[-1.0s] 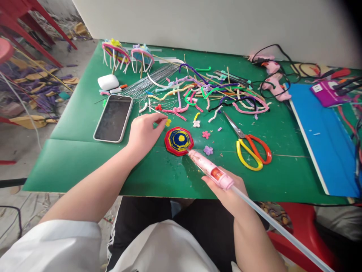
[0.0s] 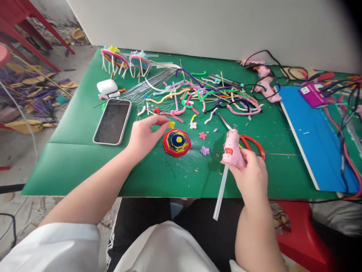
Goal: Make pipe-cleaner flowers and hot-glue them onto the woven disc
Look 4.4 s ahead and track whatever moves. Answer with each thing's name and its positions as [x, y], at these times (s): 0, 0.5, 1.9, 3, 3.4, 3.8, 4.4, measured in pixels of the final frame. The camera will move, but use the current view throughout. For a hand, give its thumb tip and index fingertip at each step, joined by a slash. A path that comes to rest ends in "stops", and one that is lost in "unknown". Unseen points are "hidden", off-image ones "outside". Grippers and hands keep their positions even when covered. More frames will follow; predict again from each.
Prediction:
pink hot glue gun: [232, 149] [224, 149] [226, 146] stops
yellow pipe-cleaner flower: [172, 125] [180, 131] [182, 148] [197, 145] stops
purple pipe-cleaner flower: [205, 151] [205, 151] [205, 151] [205, 151] [203, 151] [187, 149] [182, 148]
left hand: [168, 125]/[169, 123] [176, 131]/[174, 131] [181, 154]/[186, 136] [179, 147]/[183, 133] [179, 147]/[183, 135] [179, 147]/[183, 135] [181, 149]/[185, 137]
right hand: [223, 159]/[236, 151] [233, 149]/[235, 139] [186, 145]/[185, 148] [207, 140]/[203, 141] [206, 149]/[205, 152] [191, 148]/[189, 150] [185, 146]/[185, 149]

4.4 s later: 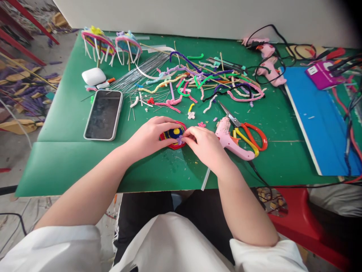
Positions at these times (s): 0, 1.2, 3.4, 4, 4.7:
pink hot glue gun: [226, 136] [226, 136] hidden [204, 155] [203, 154]
multicolored woven disc: [174, 135] [175, 135] [172, 134] [166, 136] [166, 136]
purple pipe-cleaner flower: [180, 140] [180, 139] [166, 138] [158, 139] [159, 139]
left hand: [179, 141]/[183, 129] [179, 142]/[183, 128] [176, 151]/[180, 114] [165, 129]/[170, 98] [164, 123]/[169, 104]

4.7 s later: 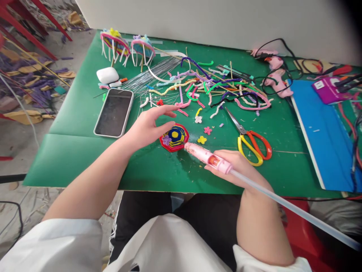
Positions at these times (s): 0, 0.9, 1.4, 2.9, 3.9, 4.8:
pink hot glue gun: [208, 158] [208, 158] [208, 158] [209, 157] [243, 139] [224, 154]
multicolored woven disc: [174, 138] [176, 138] [176, 138] [176, 137] [189, 134] [178, 136]
purple pipe-cleaner flower: [167, 141] [168, 141] [168, 141] [168, 140] [184, 138] [169, 140]
left hand: [173, 125]/[179, 107] [178, 155]/[188, 123] [178, 155]/[188, 123] [177, 154]/[186, 115] [194, 150]/[198, 110] [180, 151]/[189, 116]
right hand: [209, 167]/[218, 170] [209, 166]/[219, 170] [208, 167]/[219, 169] [207, 165]/[216, 168] [231, 154]/[236, 148] [199, 119]/[202, 118]

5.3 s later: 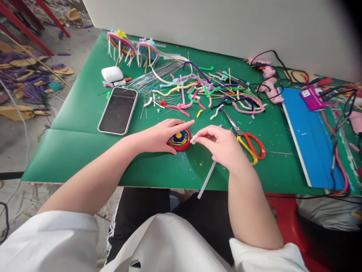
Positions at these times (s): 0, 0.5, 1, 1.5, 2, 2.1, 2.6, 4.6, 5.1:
pink hot glue gun: [226, 150] [226, 150] [226, 150] [226, 150] [226, 150] [226, 150] [226, 150] [232, 149] [215, 153]
purple pipe-cleaner flower: [172, 138] [170, 138] [170, 138] [170, 138] [170, 138] [170, 138] [168, 138] hidden [177, 127]
pale pink pipe-cleaner flower: [193, 140] [181, 146] [181, 144] [181, 144] [181, 144] [181, 144] [181, 145] hidden [169, 139]
left hand: [177, 151]/[194, 122] [177, 149]/[190, 120] [177, 149]/[191, 121] [177, 149]/[191, 122] [177, 150]/[190, 121] [177, 150]/[190, 121] [177, 134]/[183, 122] [177, 153]/[193, 121] [173, 118]/[177, 97]
right hand: [194, 137]/[194, 139] [183, 145]/[184, 148] [183, 143]/[185, 146] [183, 144]/[186, 147] [186, 143]/[186, 146] [185, 143]/[184, 146] [187, 145]/[185, 142] [222, 162]/[219, 154] [211, 164]/[222, 165]

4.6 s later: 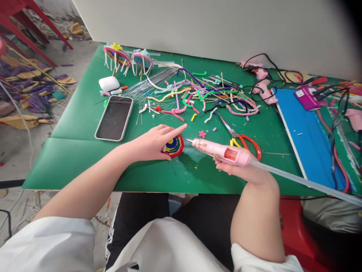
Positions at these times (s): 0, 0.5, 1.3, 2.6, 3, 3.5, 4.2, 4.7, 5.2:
pink hot glue gun: [222, 153] [206, 157] [203, 157] hidden [225, 145] [219, 149] stops
yellow pipe-cleaner flower: hidden [197, 143] [197, 143] [197, 143] [197, 143] [197, 143] [180, 154] [177, 152] [176, 151]
purple pipe-cleaner flower: hidden [168, 132] [168, 132] [168, 132] hidden hidden [179, 137] [174, 136] [175, 136]
left hand: [172, 157]/[185, 125] [166, 123]/[168, 104] [162, 118]/[166, 115] [170, 127]/[170, 119] [181, 154]/[184, 120] [174, 159]/[186, 124] [171, 158]/[181, 132] [172, 156]/[182, 128] [172, 155]/[183, 127]
right hand: [215, 165]/[213, 157] [204, 167]/[215, 168] [201, 168]/[213, 168] unknown

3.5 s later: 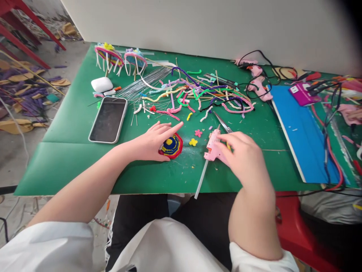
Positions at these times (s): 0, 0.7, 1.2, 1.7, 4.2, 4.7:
pink hot glue gun: [214, 147] [214, 147] [214, 147] [214, 147] [227, 133] [218, 142]
yellow pipe-cleaner flower: [193, 142] [175, 154] [173, 152] [172, 152] [163, 151] [163, 148]
left hand: [170, 159]/[181, 124] [167, 158]/[177, 132] [168, 156]/[178, 128] [168, 155]/[178, 126] [169, 157]/[177, 124] [166, 151]/[179, 122]
right hand: [215, 145]/[215, 139] [179, 152]/[178, 154] [176, 149]/[176, 152] [177, 150]/[176, 153] [212, 147]/[216, 143] [207, 155]/[209, 149]

